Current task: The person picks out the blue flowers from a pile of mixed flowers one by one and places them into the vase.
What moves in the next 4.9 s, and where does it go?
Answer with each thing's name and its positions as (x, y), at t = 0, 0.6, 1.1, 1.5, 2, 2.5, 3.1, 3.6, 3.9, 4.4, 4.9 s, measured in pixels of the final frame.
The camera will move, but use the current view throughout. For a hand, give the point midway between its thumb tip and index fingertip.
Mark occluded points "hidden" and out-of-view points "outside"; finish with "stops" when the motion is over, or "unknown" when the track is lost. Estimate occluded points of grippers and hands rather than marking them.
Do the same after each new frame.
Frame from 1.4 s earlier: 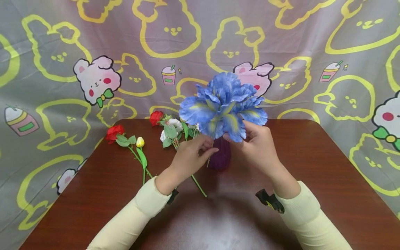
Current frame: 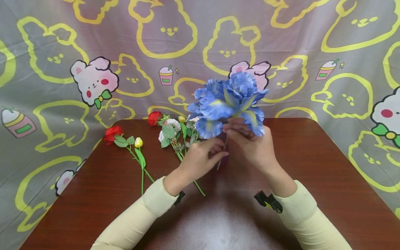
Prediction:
blue iris flower: (235, 104) (255, 90) (273, 82) (300, 72) (328, 64) (309, 68) (267, 87) (254, 99) (245, 104) (238, 109) (230, 111)
left hand: (225, 151) (215, 153) (204, 147) (208, 143) (209, 139) stops
right hand: (227, 128) (242, 117) (253, 109) (269, 101) (283, 92) (271, 93) (243, 105) (240, 111) (238, 111) (234, 117) (236, 120)

